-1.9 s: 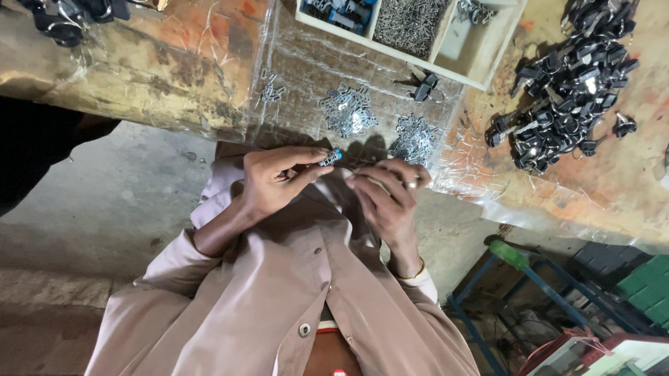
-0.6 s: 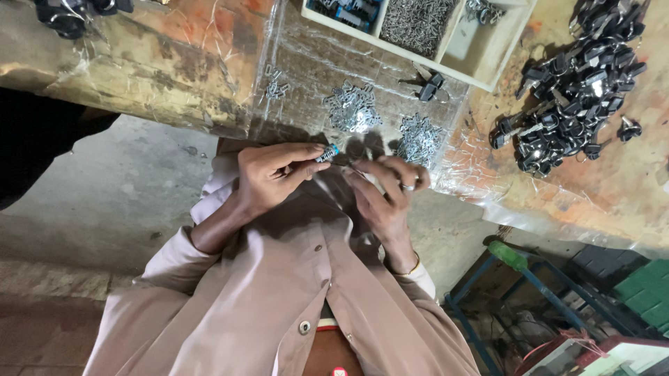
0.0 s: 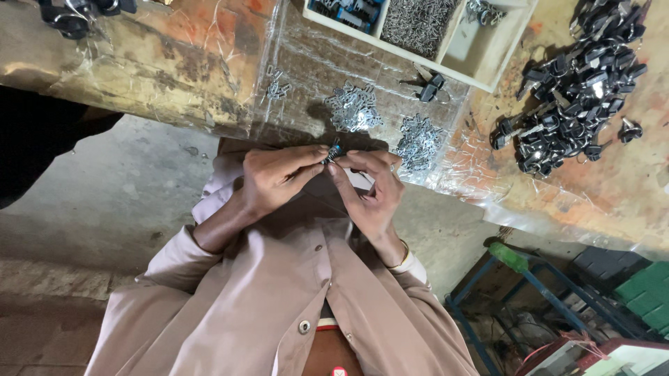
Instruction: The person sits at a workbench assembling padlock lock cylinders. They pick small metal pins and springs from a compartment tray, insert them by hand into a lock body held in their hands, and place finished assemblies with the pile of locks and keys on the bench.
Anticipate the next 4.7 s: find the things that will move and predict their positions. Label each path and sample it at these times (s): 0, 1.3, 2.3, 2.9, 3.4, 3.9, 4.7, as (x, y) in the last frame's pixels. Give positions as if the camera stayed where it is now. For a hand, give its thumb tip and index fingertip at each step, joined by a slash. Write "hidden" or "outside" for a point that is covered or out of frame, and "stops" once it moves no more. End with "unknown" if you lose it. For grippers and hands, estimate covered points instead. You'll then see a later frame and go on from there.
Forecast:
black-headed keys on a ring: (428, 85) (376, 162) hidden hidden hidden hidden hidden
blue-capped lock cylinder: hidden hidden hidden hidden hidden (402, 1) (410, 14)
black-headed keys on a ring: (502, 134) (502, 134) (502, 134) (508, 138) (491, 104) (482, 115) (419, 87)
left hand: (321, 164)/(320, 151) (329, 155)/(339, 144) (345, 162)/(343, 147) (335, 47)/(332, 27) outside (386, 5)/outside (399, 20)/outside
right hand: (333, 167)/(351, 153) (375, 168)/(384, 154) outside (517, 147)/(523, 135) (476, 128)/(496, 112) (483, 112)/(494, 114) (426, 94)/(431, 80)

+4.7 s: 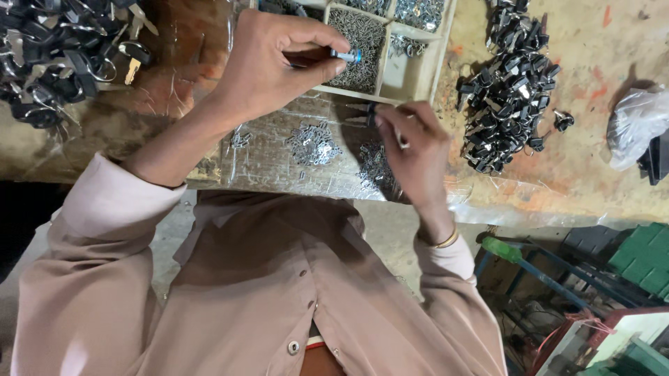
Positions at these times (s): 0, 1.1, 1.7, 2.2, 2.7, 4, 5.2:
blue-capped lock cylinder: (348, 55) (344, 61) (344, 63) (343, 68) stops
left hand: (339, 62)/(343, 45) (337, 74)/(337, 52) (339, 74)/(335, 57) (341, 76)/(334, 57) (344, 81)/(336, 61) (338, 71)/(335, 58) (340, 76)/(334, 61)
right hand: (379, 118)/(381, 105) (364, 64)/(363, 54) (355, 69)/(357, 57) (352, 71)/(352, 58) (355, 74)/(355, 62) (353, 73)/(349, 57) (357, 61)/(358, 55)

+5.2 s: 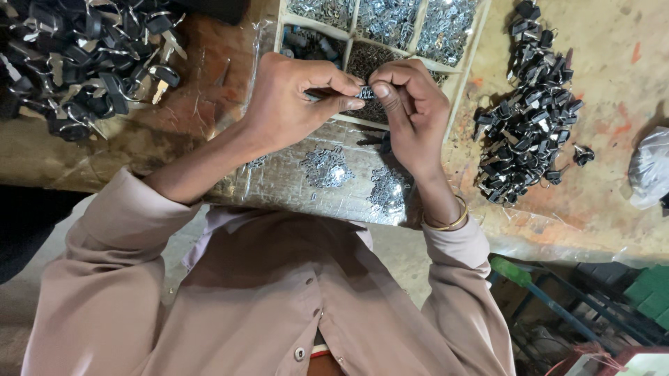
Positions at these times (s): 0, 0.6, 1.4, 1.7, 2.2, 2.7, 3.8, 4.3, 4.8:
blue-capped lock cylinder: (365, 93) (362, 91) (363, 90) (367, 86) (356, 91) (308, 203) (297, 196) (263, 185) (300, 192)
left hand: (358, 100)/(353, 85) (356, 93)/(355, 82) (355, 94)/(354, 82) (355, 92)/(353, 79) (339, 103)/(332, 89) (298, 211)/(297, 194) (291, 208)/(288, 195) (260, 196)/(249, 186) (294, 202)/(288, 189)
right hand: (376, 86)/(378, 80) (375, 95)/(373, 78) (378, 92)/(376, 79) (404, 93)/(406, 61) (356, 177)/(366, 162) (334, 219)/(334, 214) (306, 206)/(305, 197) (293, 184)/(296, 162) (322, 207)/(327, 201)

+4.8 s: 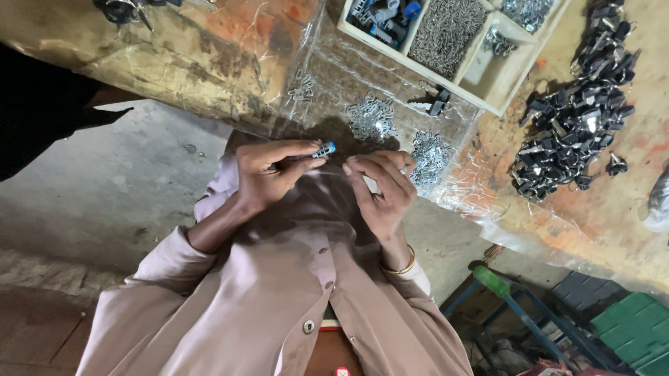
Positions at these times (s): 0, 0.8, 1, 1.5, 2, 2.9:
blue-capped lock cylinder: (324, 150) (333, 152) (332, 152) (277, 135) (301, 144) (328, 152)
left hand: (316, 160)/(314, 144) (324, 164)/(322, 148) (323, 164)/(322, 148) (273, 148)/(262, 135) (296, 157)/(288, 143) (320, 163)/(318, 147)
right hand: (345, 170)/(352, 163) (339, 163)/(358, 149) (337, 162)/(350, 151) (302, 136)/(301, 103) (326, 167)/(332, 143) (342, 164)/(344, 150)

